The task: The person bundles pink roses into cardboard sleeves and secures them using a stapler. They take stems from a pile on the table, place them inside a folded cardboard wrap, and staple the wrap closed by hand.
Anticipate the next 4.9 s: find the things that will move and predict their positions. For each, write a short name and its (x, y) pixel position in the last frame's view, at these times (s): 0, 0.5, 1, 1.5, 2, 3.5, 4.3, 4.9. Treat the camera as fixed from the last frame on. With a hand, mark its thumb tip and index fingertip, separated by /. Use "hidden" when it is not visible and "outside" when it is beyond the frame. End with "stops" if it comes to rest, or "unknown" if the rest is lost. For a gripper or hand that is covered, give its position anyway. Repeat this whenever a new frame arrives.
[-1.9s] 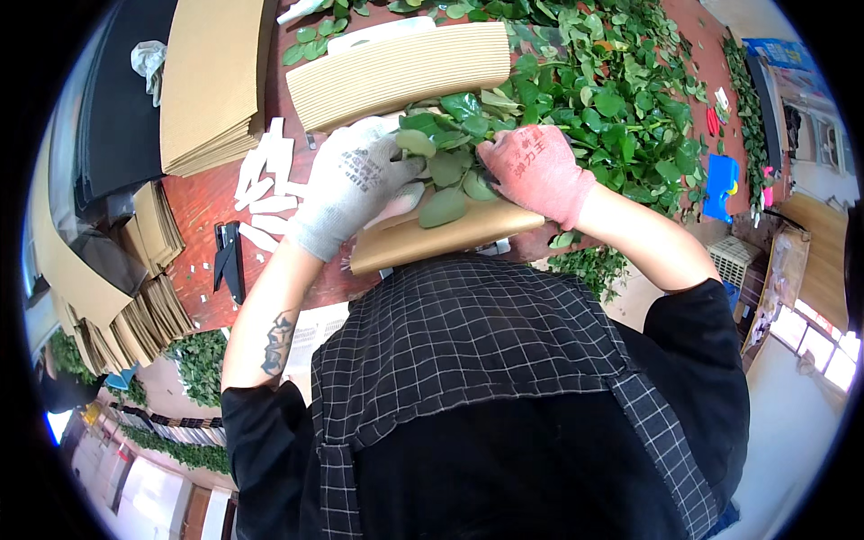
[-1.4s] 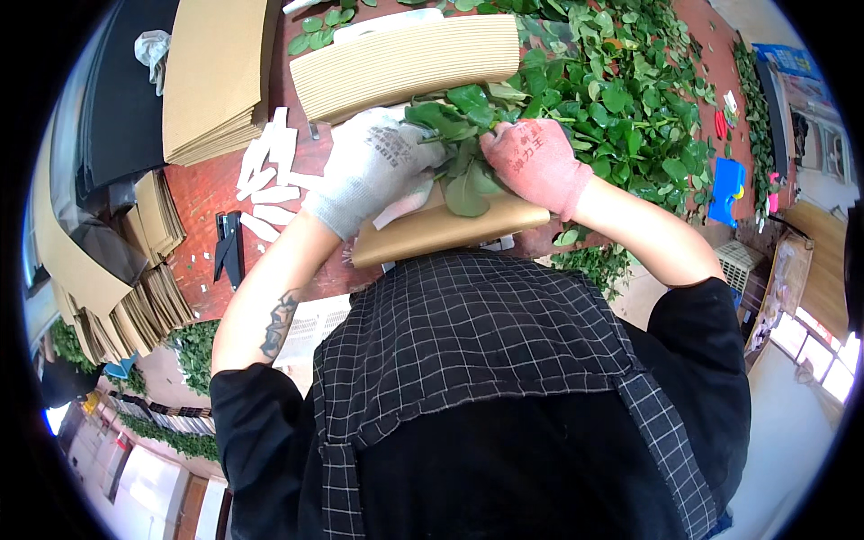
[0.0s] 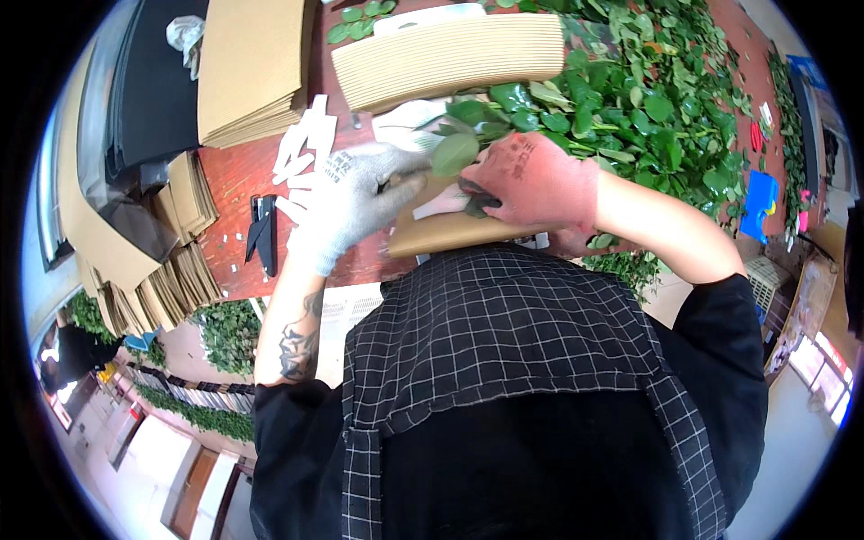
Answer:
pink rose stem: hidden hidden hidden (449, 158) (457, 155) (442, 179) hidden hidden
white mesh bud sleeve: (440, 204) (438, 203) (352, 201) (352, 201) (352, 201) hidden hidden hidden
left hand: (423, 184)/(423, 163) (416, 210)/(406, 203) (434, 241)/(430, 197) (457, 254)/(448, 209) (461, 251)/(454, 198) (389, 206)/(373, 180) (452, 209)/(440, 193) (447, 212)/(439, 202)
right hand: (488, 204)/(473, 180) (477, 202)/(466, 189) (479, 202)/(462, 193) (470, 174)/(454, 149) (503, 173)/(499, 157) (489, 187)/(465, 168) (469, 161)/(464, 149) (481, 160)/(448, 142)

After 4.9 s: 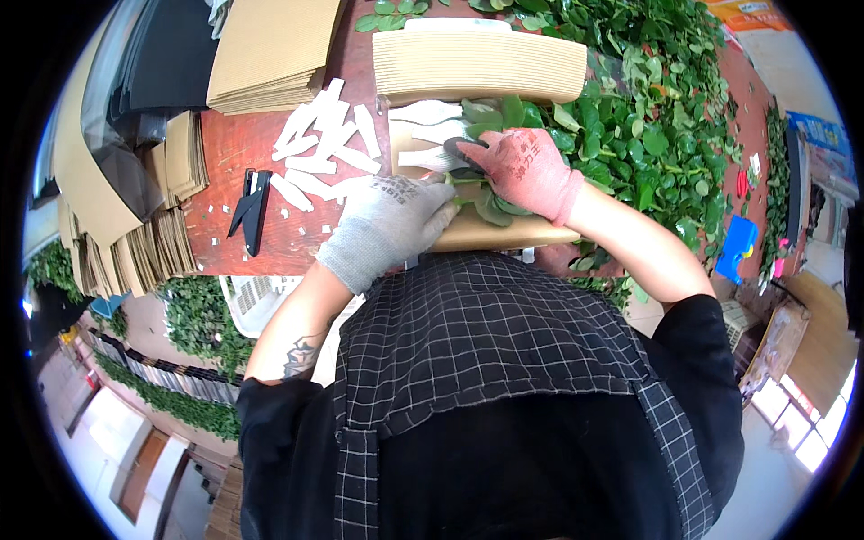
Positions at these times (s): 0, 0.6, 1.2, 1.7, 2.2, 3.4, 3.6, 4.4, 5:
pink rose stem: (450, 134) (450, 134) (443, 134) (440, 138) (440, 139) (436, 138) (438, 139) (423, 137) (423, 137)
left hand: (450, 210)/(442, 199) (393, 165)/(387, 163) (461, 215)/(435, 166) (471, 216)/(444, 175) (467, 215)/(439, 180) (409, 145)/(409, 134) (397, 140)/(396, 133) (333, 168)/(322, 142) (457, 230)/(447, 176)
right hand: (489, 168)/(461, 144) (481, 165)/(455, 144) (484, 160)/(466, 127) (482, 148)/(475, 126) (475, 147)/(475, 125) (474, 145)/(465, 134) (478, 145)/(470, 134) (463, 142)/(457, 133) (458, 137)/(456, 133)

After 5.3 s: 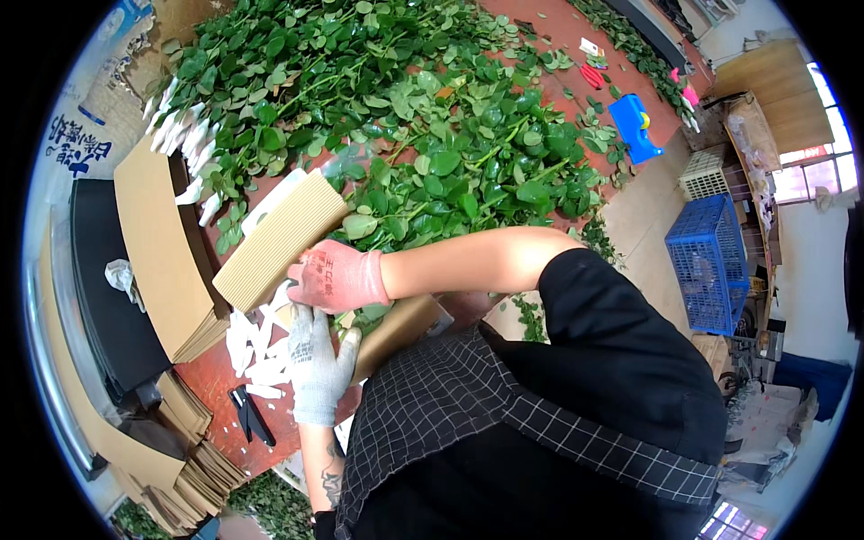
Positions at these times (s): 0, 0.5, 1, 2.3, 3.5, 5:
pink rose stem: (286, 292) (287, 292) (327, 157) (297, 299) (286, 294) hidden
white mesh bud sleeve: (281, 296) (281, 296) (318, 139) (293, 305) (244, 336) hidden
left hand: (354, 336)/(316, 300) (358, 331)/(323, 305) (360, 324)/(325, 304) (359, 316)/(329, 305) (252, 349)/(252, 350) (340, 332)/(305, 283)
right hand: (314, 296)/(310, 289) (310, 290)/(300, 281) (345, 183)/(333, 162) (363, 252)/(319, 252) (317, 274)/(309, 270) (516, 233)/(509, 223)

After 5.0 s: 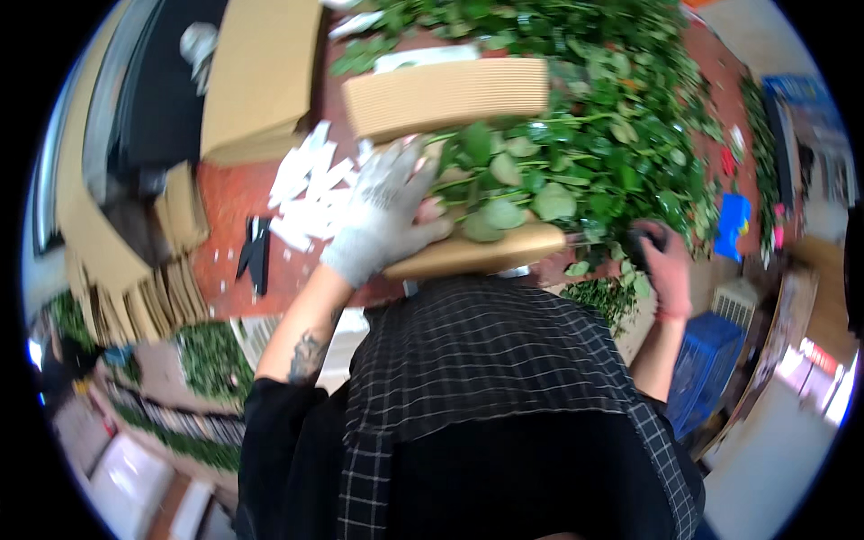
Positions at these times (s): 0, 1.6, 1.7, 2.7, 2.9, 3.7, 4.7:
left hand: (436, 219)/(434, 150) (439, 280)/(435, 241) (438, 278)/(436, 240) (417, 239)/(430, 224) (420, 237)/(431, 223) (432, 227)/(433, 202) (402, 233)/(391, 171)
right hand: (639, 236)/(634, 223) (460, 215)/(459, 197) (459, 216)/(457, 198) (455, 192)/(460, 182) (451, 191)/(453, 174) (448, 178)/(451, 160) (488, 165)/(478, 138)

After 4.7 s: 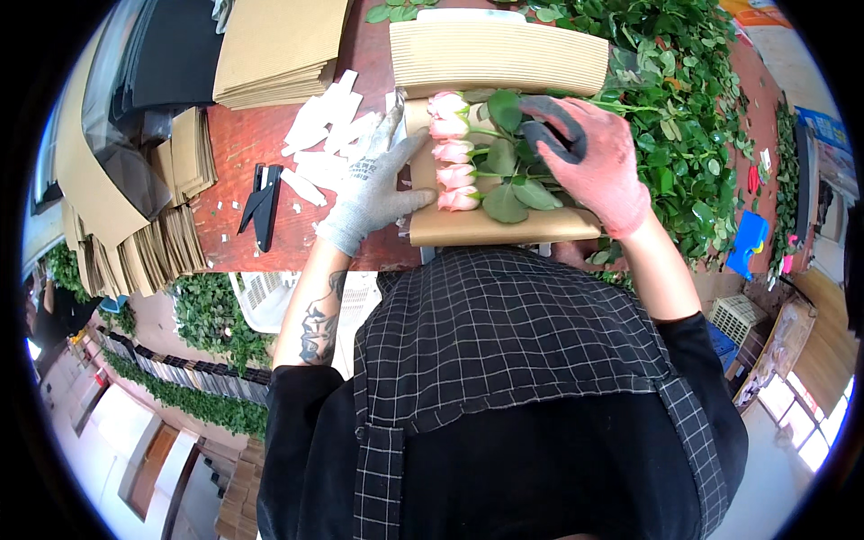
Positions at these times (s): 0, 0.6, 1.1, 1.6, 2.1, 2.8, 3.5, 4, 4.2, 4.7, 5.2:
corrugated cardboard wrap: (493, 135) (494, 209) (507, 232) (487, 147) (481, 132) (491, 127) (488, 134) (505, 168) (505, 168) (493, 146) (493, 145)
small rectangular cardboard piece: hidden hidden hidden hidden hidden (198, 137) (175, 157) (431, 108) (451, 98) (504, 137) (470, 146)
left hand: (426, 195)/(422, 128) (417, 278)/(423, 263) (383, 200)/(382, 196) (430, 102)/(405, 88) (455, 221)/(453, 199) (226, 153)/(188, 159) (197, 161)/(168, 175) (435, 173)/(384, 109) (388, 129)/(376, 109) (423, 113)/(412, 127) (449, 156)/(428, 134)
right hand: (536, 139)/(530, 109) (595, 205)/(588, 165) (572, 211)/(577, 184) (490, 192)/(456, 141) (461, 143)/(448, 113) (460, 151)/(451, 117) (451, 153)/(446, 127) (460, 143)/(433, 102) (484, 88)/(455, 95) (522, 117)/(524, 134) (502, 128)/(508, 121)

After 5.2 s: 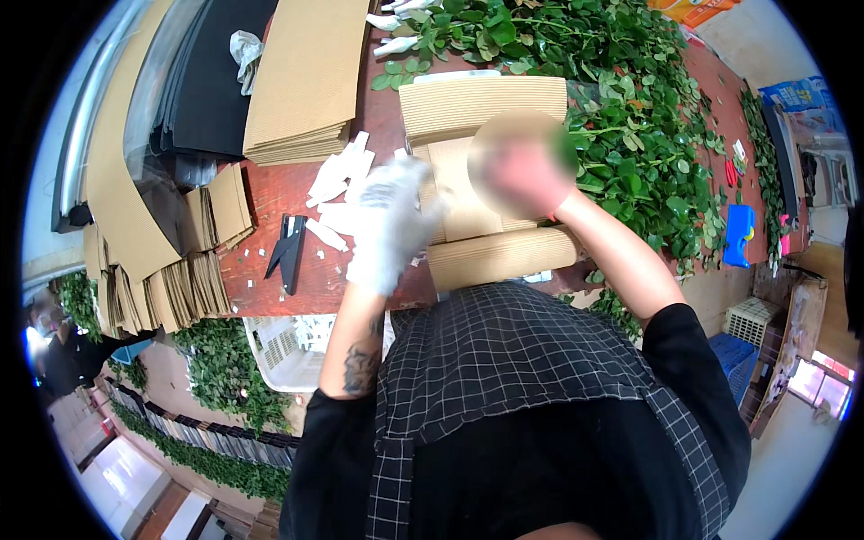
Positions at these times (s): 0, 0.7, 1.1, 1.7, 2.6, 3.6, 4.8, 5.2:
black plier stapler: (289, 250) (286, 246) (298, 261) (341, 154) (318, 166) (296, 260) stops
small rectangular cardboard piece: (466, 192) (439, 191) (442, 191) (450, 195) (446, 194) (454, 192) (462, 183) (462, 183)
rose stem with white-sleeved bud: hidden hidden hidden hidden hidden hidden (419, 4) (411, 34)
left hand: (449, 196)/(430, 181) (303, 259)/(267, 244) (308, 293)/(325, 262) (326, 180)/(294, 144) (308, 179)/(279, 146) (442, 261)/(435, 214) (474, 267)/(458, 216) (471, 273)/(453, 227)
right hand: (490, 171)/(495, 165) (464, 226)/(466, 186) (476, 223)/(461, 180) (465, 227)/(448, 175) (466, 225)/(443, 173) (474, 222)/(450, 175) (472, 30)/(464, 12) (472, 60)/(452, 41)

